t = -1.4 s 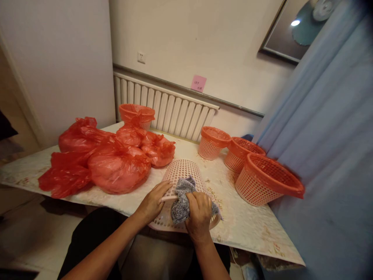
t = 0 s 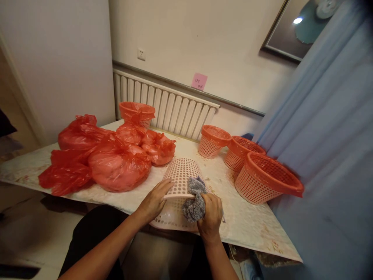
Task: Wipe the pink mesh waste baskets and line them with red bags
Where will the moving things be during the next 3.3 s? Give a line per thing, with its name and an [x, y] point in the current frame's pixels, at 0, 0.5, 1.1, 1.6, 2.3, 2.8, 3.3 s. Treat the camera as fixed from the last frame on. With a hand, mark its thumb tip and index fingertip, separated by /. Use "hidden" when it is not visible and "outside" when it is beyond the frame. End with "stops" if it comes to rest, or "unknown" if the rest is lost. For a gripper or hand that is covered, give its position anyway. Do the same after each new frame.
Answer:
pale pink mesh waste basket: [182, 194] [182, 194] [181, 192] [181, 192] [192, 193] [195, 191] [198, 192]
gray cleaning cloth: [195, 201] [213, 211] [187, 192] [210, 209] [200, 227] [173, 210] hidden
left hand: [163, 196]/[175, 183] [159, 193]/[169, 181] [166, 193]/[178, 180] [156, 200]/[165, 182] [161, 212]/[159, 215] [164, 212]/[164, 216] [169, 221]/[170, 219]
right hand: [203, 204]/[201, 194] [213, 209]/[218, 202] [195, 192]/[190, 184] [213, 210]/[218, 201] [205, 223]/[209, 211] [175, 221]/[171, 208] unknown

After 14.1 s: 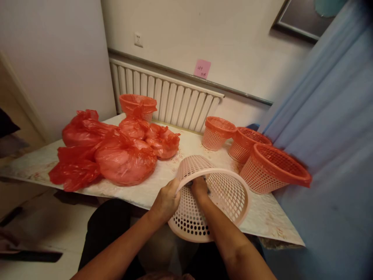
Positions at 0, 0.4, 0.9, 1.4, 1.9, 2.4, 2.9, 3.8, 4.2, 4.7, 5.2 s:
pale pink mesh waste basket: [205, 198] [205, 193] [202, 186] [202, 185] [200, 184] [198, 184] [193, 186] [189, 184] [191, 187] [191, 185] [195, 187]
gray cleaning cloth: [197, 185] [191, 199] [256, 182] [205, 166] [222, 174] [235, 201] [214, 171] [225, 194] [207, 172] [228, 190] [213, 171]
left hand: [175, 191]/[179, 192] [172, 190]/[176, 191] [173, 190]/[175, 191] [174, 191]/[177, 192] [174, 193]/[177, 195] [169, 196]/[169, 199] [178, 189]/[180, 177] [165, 188]/[173, 175] [177, 186]/[186, 172] [168, 191]/[178, 176] [172, 187]/[176, 173]
right hand: [194, 182]/[192, 176] [195, 197]/[191, 186] [265, 190]/[279, 177] [199, 183]/[191, 173] [224, 183]/[221, 174] [230, 197]/[238, 195] [218, 179]/[212, 173] [222, 192]/[228, 187] [213, 179]/[207, 173] [223, 192]/[229, 185] [218, 178]/[212, 172]

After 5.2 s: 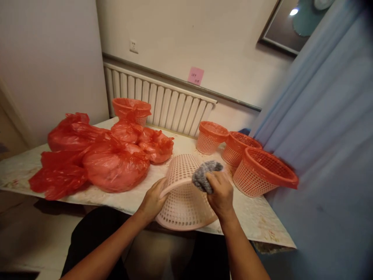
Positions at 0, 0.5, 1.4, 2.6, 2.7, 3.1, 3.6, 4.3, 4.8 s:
pale pink mesh waste basket: [188, 192] [182, 189] [182, 191] [180, 189] [181, 189] [186, 197] [182, 196] [178, 193] [193, 199]
gray cleaning cloth: [205, 175] [211, 184] [198, 177] [214, 184] [219, 194] [227, 201] [212, 204] [208, 218] [225, 193]
left hand: [164, 192]/[168, 178] [160, 194]/[170, 179] [164, 194]/[175, 179] [158, 197]/[169, 180] [157, 197]/[167, 181] [157, 195]/[150, 182] [165, 208]/[171, 203] [194, 191]/[194, 201] [194, 194]/[197, 200]
right hand: [210, 182]/[204, 176] [211, 189]/[211, 183] [205, 184]/[198, 177] [212, 189]/[213, 181] [215, 194]/[221, 186] [221, 204]/[229, 196] [212, 212]/[215, 201] [209, 228]/[210, 210] [222, 197]/[230, 188]

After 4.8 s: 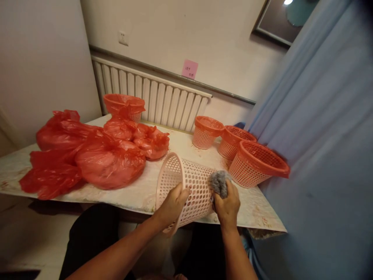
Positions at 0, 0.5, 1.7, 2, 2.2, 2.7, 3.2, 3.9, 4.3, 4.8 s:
pale pink mesh waste basket: [188, 191] [183, 186] [187, 178] [185, 177] [185, 179] [185, 179] [182, 180] [180, 178] [184, 177] [184, 177]
gray cleaning cloth: [219, 184] [214, 179] [184, 168] [196, 161] [218, 171] [186, 172] [209, 169] [201, 194] [194, 172] [217, 193]
left hand: [188, 186]/[191, 192] [187, 208]/[191, 189] [180, 190]/[186, 178] [175, 192]/[181, 180] [174, 193]/[181, 181] [175, 194]/[182, 185] [171, 206]/[180, 202] [184, 205]/[192, 191] [182, 207]/[193, 198] [182, 205]/[192, 195]
right hand: [216, 189]/[224, 179] [213, 187]/[215, 176] [181, 181]/[179, 167] [198, 171]/[194, 161] [217, 179]/[216, 169] [181, 185]/[179, 173] [207, 176]/[206, 166] [201, 201]/[205, 191] [194, 185]/[188, 173] [216, 196]/[220, 189]

